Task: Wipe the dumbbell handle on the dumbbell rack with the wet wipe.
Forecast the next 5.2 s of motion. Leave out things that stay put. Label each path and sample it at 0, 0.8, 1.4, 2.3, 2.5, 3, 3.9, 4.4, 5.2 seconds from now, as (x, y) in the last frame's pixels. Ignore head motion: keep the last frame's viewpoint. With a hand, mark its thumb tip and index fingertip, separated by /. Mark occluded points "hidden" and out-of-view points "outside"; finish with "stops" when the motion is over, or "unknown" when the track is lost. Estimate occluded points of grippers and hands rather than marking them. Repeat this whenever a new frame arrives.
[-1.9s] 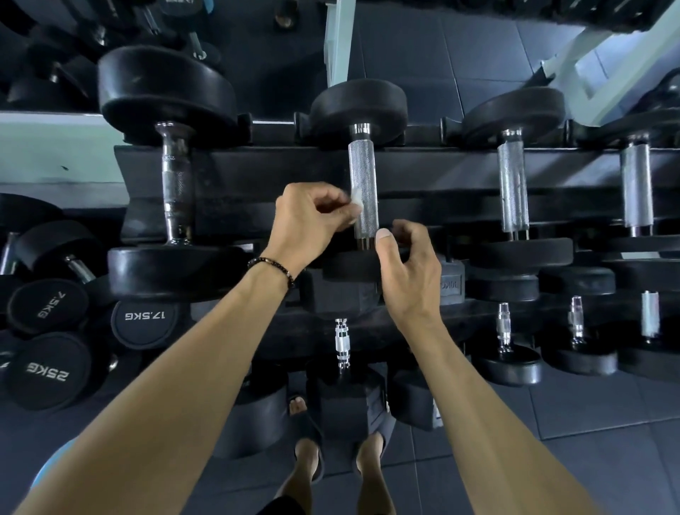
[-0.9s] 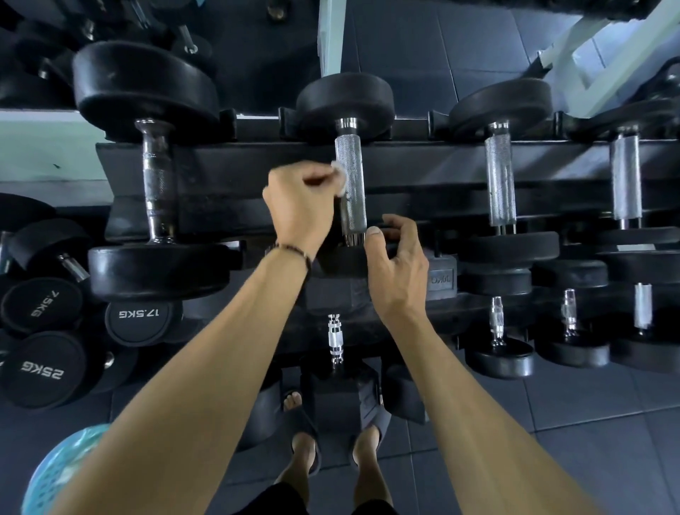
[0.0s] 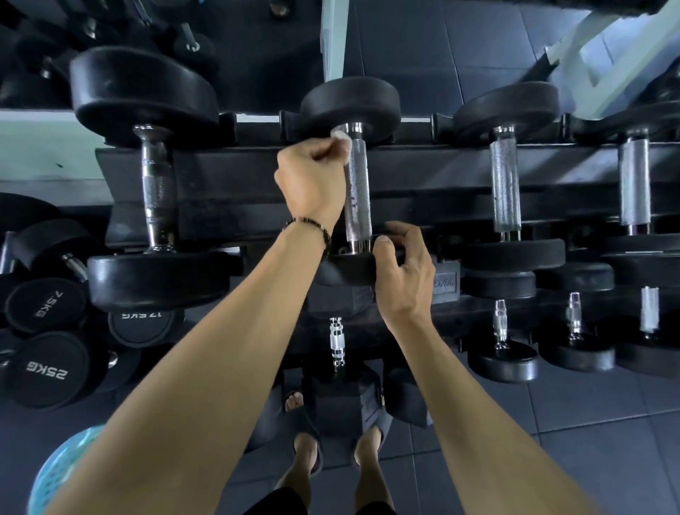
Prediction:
small crumpled white wet wipe: (341, 137) (337, 164) (342, 233) (344, 220) (344, 217) (372, 226) (345, 199) (326, 210) (224, 235)
left hand: (347, 138)/(353, 147) (340, 167)/(343, 163) (341, 231)/(348, 230) (335, 172)/(349, 161) (339, 222)/(356, 217) (344, 243)/(367, 231) (343, 198)/(360, 186) (315, 203)/(329, 199) (135, 226)/(147, 216)
right hand: (383, 238)/(382, 226) (383, 238)/(378, 228) (385, 240)/(376, 232) (387, 239)/(375, 233) (388, 240)/(376, 233) (387, 240)/(383, 223) (391, 241)/(384, 225) (381, 238)/(381, 221) (216, 234)/(201, 232)

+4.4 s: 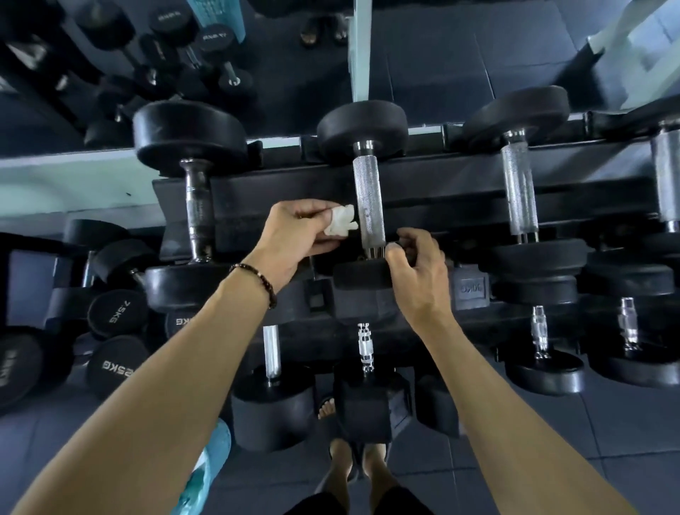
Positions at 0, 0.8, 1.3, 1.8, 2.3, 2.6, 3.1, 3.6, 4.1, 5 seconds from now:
small crumpled white wet wipe: (340, 221) (246, 247) (186, 174) (184, 183) (190, 248) (182, 224) (193, 243) (190, 221) (192, 200) (200, 198)
left hand: (329, 216)/(342, 212) (177, 242)/(186, 234) (176, 254)/(185, 250) (176, 253)/(184, 249) (175, 253)/(183, 249) (172, 253)/(183, 249) (168, 253)/(179, 251) (167, 255)/(178, 251) stops
right hand: (389, 245)/(392, 229) (240, 246)/(228, 245) (191, 171)/(190, 187) (188, 176)/(200, 197) (197, 249)/(193, 251) (181, 230)/(184, 231) (201, 250)/(200, 251) (187, 222)/(193, 228) (185, 191)/(190, 207) (205, 195)/(210, 221)

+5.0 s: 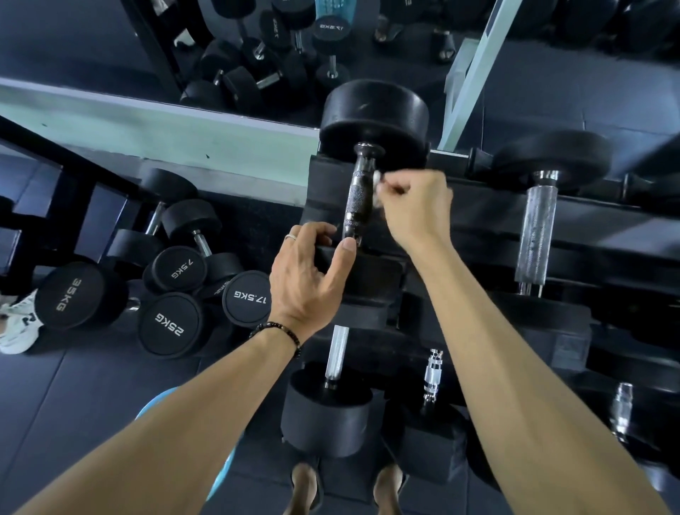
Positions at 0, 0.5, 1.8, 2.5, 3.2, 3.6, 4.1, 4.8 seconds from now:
small crumpled white wet wipe: (377, 186) (374, 214) (350, 183) (367, 228) (356, 158) (357, 155) (379, 210) (353, 189)
left hand: (347, 237)/(338, 236) (349, 237)/(337, 238) (349, 235)/(337, 235) (357, 227)/(345, 212) (360, 165)/(355, 164) (361, 165)/(357, 163) (352, 210)/(365, 205) (354, 201)/(349, 192)
right hand: (381, 185)/(381, 212) (378, 220)/(361, 217) (379, 197)/(356, 180) (375, 234)/(377, 223) (381, 237)/(376, 227) stops

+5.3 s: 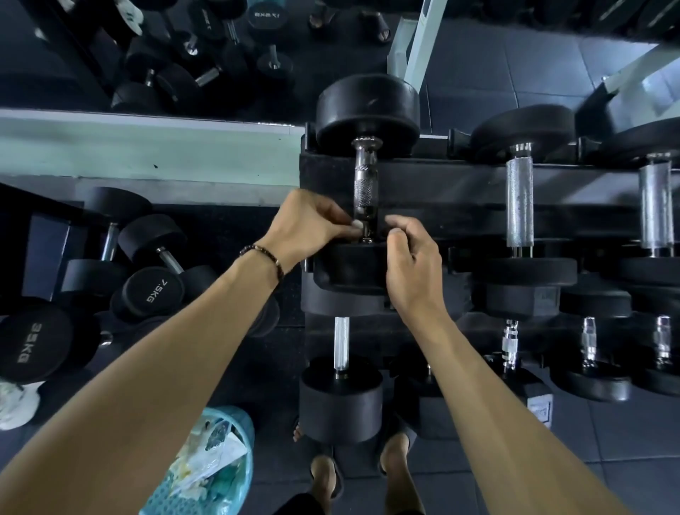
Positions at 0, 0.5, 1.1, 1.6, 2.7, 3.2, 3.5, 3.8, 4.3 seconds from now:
small crumpled white wet wipe: (357, 225) (366, 226) (370, 189) (368, 175) (375, 179) (376, 205) (357, 240) (378, 200) (355, 195)
left hand: (366, 228)/(354, 225) (373, 229)/(357, 228) (378, 190)/(359, 193) (380, 161)/(364, 165) (386, 164)/(372, 164) (390, 197)/(365, 201) (377, 225)/(359, 226) (387, 204)/(366, 208) (367, 196)/(359, 198)
right hand: (395, 231)/(381, 219) (397, 232)/(381, 218) (398, 231)/(382, 218) (400, 231)/(383, 218) (401, 228)/(382, 215) (398, 232)/(398, 216) stops

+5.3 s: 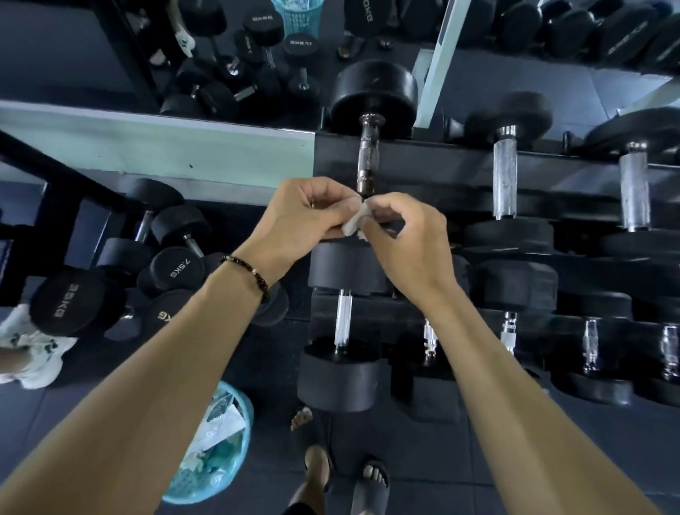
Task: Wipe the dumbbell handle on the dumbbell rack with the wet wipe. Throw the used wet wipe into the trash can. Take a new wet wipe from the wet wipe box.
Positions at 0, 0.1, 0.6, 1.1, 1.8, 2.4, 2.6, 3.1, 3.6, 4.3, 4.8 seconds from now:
small crumpled white wet wipe: (356, 221) (356, 253) (213, 445) hidden hidden hidden hidden hidden hidden hidden hidden
left hand: (356, 206)/(360, 205) (355, 241)/(359, 242) (196, 493)/(199, 487) outside outside outside outside unknown
right hand: (365, 220)/(355, 220) (365, 251)/(359, 253) (222, 435)/(219, 429) (160, 482)/(166, 463) outside outside outside unknown

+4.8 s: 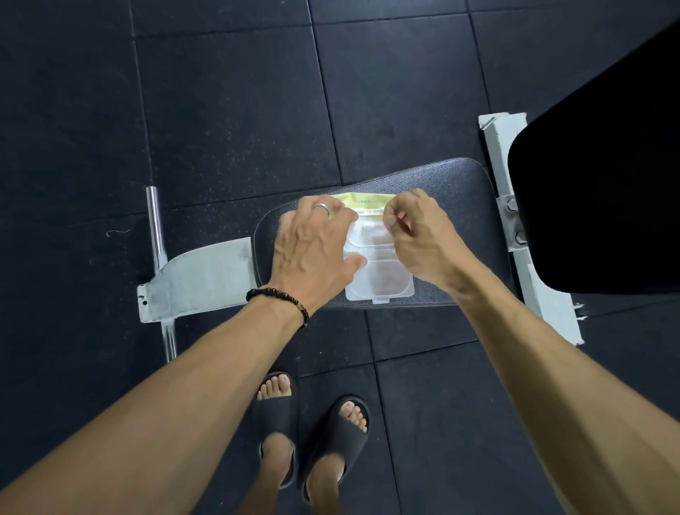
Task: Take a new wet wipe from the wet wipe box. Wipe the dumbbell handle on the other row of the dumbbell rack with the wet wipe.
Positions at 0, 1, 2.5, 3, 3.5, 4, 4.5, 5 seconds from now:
white wet wipe sheet: (371, 231) (377, 228) (375, 279) outside hidden hidden hidden hidden
left hand: (360, 254)/(351, 218) (362, 255)/(355, 205) (342, 211)/(340, 221) outside unknown
right hand: (396, 221)/(387, 227) (385, 213)/(389, 213) (383, 224)/(410, 259) outside unknown

